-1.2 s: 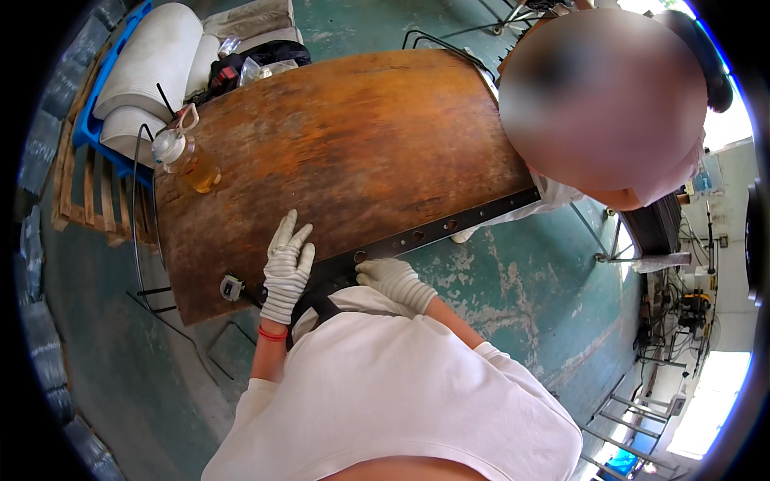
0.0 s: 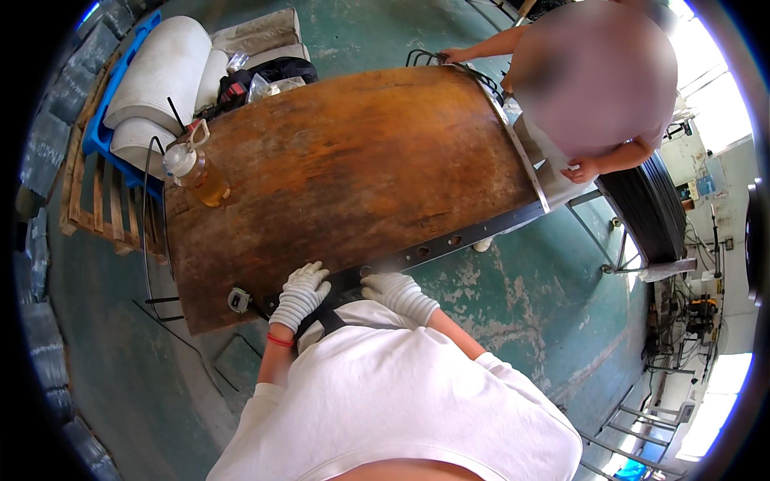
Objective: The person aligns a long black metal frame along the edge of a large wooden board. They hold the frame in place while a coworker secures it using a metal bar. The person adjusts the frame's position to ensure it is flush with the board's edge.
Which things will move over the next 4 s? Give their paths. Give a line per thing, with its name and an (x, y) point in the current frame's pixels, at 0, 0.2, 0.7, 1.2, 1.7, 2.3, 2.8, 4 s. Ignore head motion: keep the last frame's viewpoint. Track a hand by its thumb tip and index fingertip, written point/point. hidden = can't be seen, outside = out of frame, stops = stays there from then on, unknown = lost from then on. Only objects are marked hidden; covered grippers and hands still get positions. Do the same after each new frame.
left hand: (326, 286)/(325, 272) (323, 286)/(322, 273) (323, 284)/(322, 270) (323, 283)/(323, 268) (319, 282)/(319, 265) (309, 291)/(310, 270) (319, 296)/(324, 275) (439, 376)/(462, 358)
right hand: (364, 290)/(366, 282) (362, 292)/(365, 281) (370, 277)/(374, 261) (371, 285)/(374, 270) (358, 286)/(363, 271) (342, 299)/(350, 282) (350, 313)/(365, 294) (474, 406)/(487, 393)

